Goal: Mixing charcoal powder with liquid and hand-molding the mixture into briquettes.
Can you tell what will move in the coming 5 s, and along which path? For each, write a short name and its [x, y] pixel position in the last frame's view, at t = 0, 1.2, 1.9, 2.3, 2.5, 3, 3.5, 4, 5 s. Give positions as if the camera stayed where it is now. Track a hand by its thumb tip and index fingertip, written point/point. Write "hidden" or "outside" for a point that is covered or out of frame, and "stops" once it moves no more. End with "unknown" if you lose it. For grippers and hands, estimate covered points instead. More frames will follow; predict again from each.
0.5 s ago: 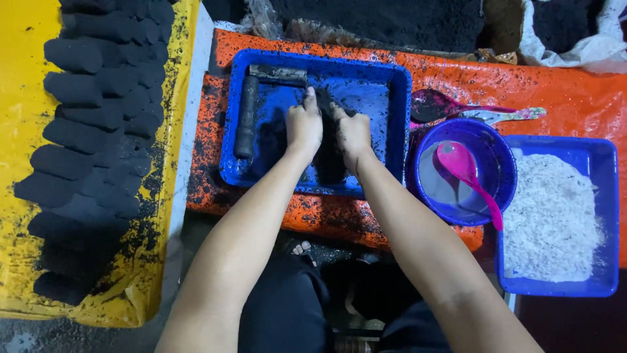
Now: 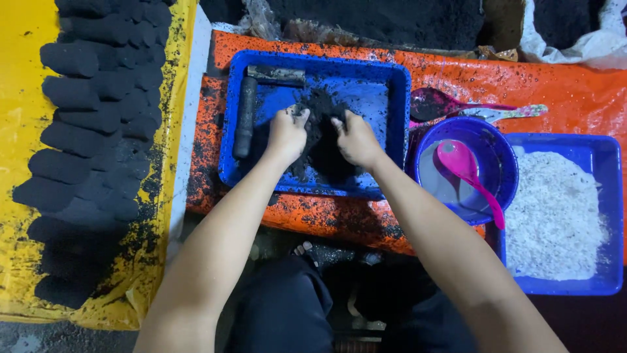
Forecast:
left hand: [306, 111]/[308, 118] [304, 129]/[313, 107] [314, 116]/[302, 108] [314, 112]/[309, 101] [308, 118]/[311, 111] [327, 128]/[312, 115] [300, 153]/[311, 123] [298, 127]/[309, 111] [303, 134]/[311, 122]
right hand: [336, 122]/[334, 122] [341, 143]/[324, 106] [332, 112]/[342, 98] [314, 96]/[309, 91] [317, 110]/[310, 102] [323, 131]/[324, 111] [335, 161]/[320, 121] [329, 130]/[331, 108] [326, 125]/[328, 130]

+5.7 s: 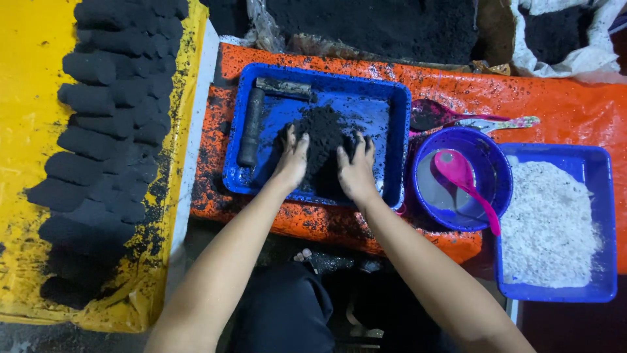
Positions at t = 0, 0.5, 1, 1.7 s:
left hand: [307, 135]/[294, 125] [297, 129]/[286, 118] [290, 162]/[287, 122] [298, 169]/[280, 134]
right hand: [339, 152]/[356, 133] [337, 108]/[340, 95] [317, 174]/[331, 127] [336, 174]/[367, 151]

